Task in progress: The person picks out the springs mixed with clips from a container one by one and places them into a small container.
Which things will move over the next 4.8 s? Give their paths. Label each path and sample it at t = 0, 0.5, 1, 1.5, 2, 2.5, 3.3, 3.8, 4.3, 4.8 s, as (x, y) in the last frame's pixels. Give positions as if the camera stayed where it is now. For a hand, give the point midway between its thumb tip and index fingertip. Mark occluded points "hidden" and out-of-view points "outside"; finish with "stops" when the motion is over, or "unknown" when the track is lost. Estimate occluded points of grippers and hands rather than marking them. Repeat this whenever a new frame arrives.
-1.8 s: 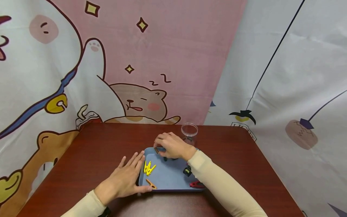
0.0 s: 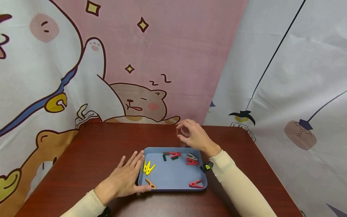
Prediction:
brown spring: (177, 131) (186, 128) (188, 129) (188, 128) hidden hidden hidden hidden hidden hidden
right hand: (181, 133) (190, 130) (192, 131) (192, 131) (192, 130) (192, 129) (192, 130) (190, 131) (186, 133) (182, 135)

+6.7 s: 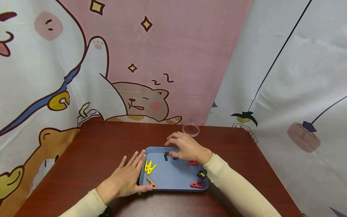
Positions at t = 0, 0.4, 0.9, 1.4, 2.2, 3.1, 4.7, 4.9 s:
dark green spring: (166, 157) (166, 157) (166, 157) (166, 157) (166, 157) (166, 155) (177, 135) (181, 132)
right hand: (171, 150) (169, 154) (168, 158) (168, 159) (167, 159) (168, 157) (180, 137) (183, 134)

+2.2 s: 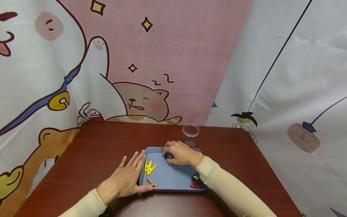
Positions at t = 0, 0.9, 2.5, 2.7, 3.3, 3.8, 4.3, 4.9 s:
dark green spring: (166, 157) (166, 156) (177, 136) (181, 132) (187, 127) (189, 128) (189, 128) (189, 139)
right hand: (167, 159) (168, 158) (180, 137) (183, 134) (190, 129) (193, 130) stops

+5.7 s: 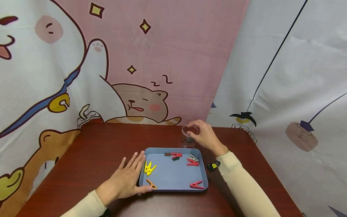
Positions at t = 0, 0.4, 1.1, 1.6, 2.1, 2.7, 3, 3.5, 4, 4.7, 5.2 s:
brown spring: (168, 155) (168, 155) (168, 155) (168, 155) (168, 155) (168, 156) (169, 155) (167, 155) (167, 154) (170, 146) (174, 139)
right hand: (191, 131) (188, 133) (180, 142) (174, 151) (172, 155) (170, 157) (170, 157) (170, 158) (170, 156) (173, 149) (178, 140)

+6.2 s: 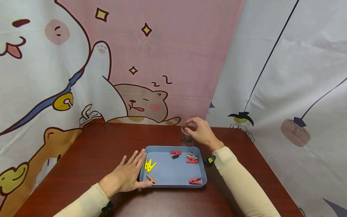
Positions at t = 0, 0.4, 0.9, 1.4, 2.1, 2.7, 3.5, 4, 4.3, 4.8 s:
right hand: (190, 127) (191, 128) (191, 129) (190, 128) (190, 128) (189, 129) (185, 135) (181, 141) (180, 146) (182, 159)

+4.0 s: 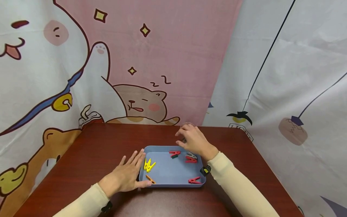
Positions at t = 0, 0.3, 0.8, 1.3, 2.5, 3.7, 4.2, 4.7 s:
dark green spring: (175, 156) (175, 156) (175, 156) hidden (176, 155) (178, 151) (178, 147) (180, 140)
right hand: (180, 141) (179, 146) (181, 158) (179, 158) (180, 159) (182, 155) (183, 150) (184, 143)

